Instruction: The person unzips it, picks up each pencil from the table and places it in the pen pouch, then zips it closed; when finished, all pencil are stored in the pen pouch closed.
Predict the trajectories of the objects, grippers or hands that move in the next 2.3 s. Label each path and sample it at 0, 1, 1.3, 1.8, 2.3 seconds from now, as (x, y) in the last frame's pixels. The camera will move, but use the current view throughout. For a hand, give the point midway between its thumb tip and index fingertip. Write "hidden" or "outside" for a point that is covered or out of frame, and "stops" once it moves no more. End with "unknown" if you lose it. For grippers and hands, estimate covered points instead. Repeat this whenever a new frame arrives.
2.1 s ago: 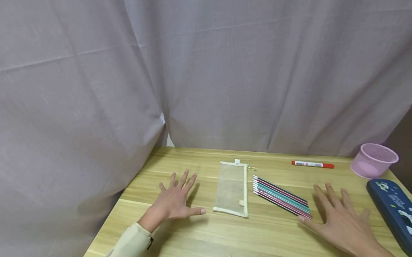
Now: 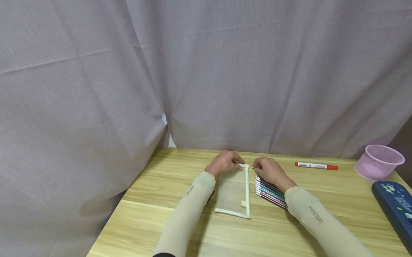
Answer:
translucent mesh pen pouch: (234, 191) (227, 200) (228, 200) (226, 199) (227, 191)
right hand: (261, 168) (255, 170) (253, 171) (255, 180) (256, 189)

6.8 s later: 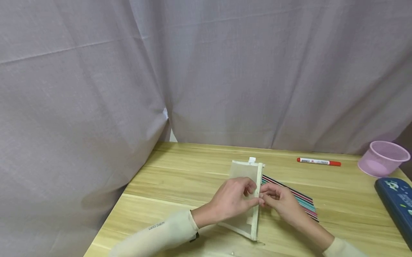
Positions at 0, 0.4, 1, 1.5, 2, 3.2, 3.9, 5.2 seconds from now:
translucent mesh pen pouch: (243, 199) (244, 204) (242, 204) (241, 204) (237, 207) (233, 204) (232, 200) (230, 200)
left hand: (264, 194) (262, 196) (249, 192) (239, 192) (243, 195) (244, 191) (244, 187) (242, 187)
right hand: (264, 193) (262, 197) (266, 201) (269, 205) (265, 203) (295, 181) (290, 180) (291, 180)

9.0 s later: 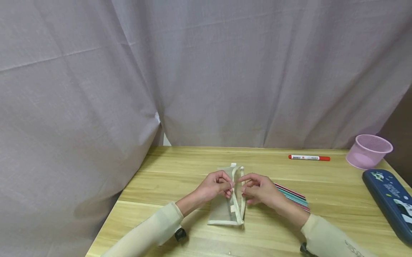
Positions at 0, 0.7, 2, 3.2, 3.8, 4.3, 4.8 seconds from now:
red striped pencil: (286, 189) (286, 189) (280, 184) (281, 179) (263, 179) (250, 187) (245, 189)
right hand: (247, 183) (277, 167) (278, 178) (277, 176) (262, 173) (251, 180) (246, 183)

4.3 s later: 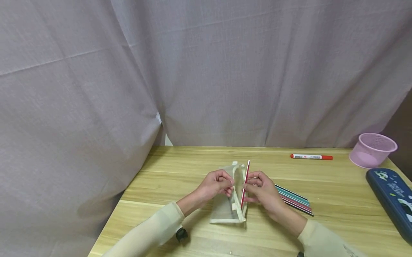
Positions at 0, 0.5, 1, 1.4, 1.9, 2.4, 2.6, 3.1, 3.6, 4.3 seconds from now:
red striped pencil: (245, 187) (241, 189) (239, 187) (232, 194) (226, 197) (224, 197) stops
right hand: (251, 180) (246, 182) (246, 182) (244, 184) (256, 176) (275, 166) (278, 166) (280, 177) (280, 181) (281, 182)

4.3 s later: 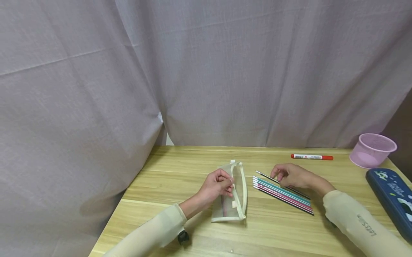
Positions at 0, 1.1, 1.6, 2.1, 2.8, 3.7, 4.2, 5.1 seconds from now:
black striped pencil: (283, 185) (285, 183) (274, 172) (259, 176) (244, 183) (251, 185) (248, 185) (242, 190)
right hand: (282, 181) (282, 181) (271, 169) (260, 170) (249, 180) (252, 179) (249, 183) (245, 186)

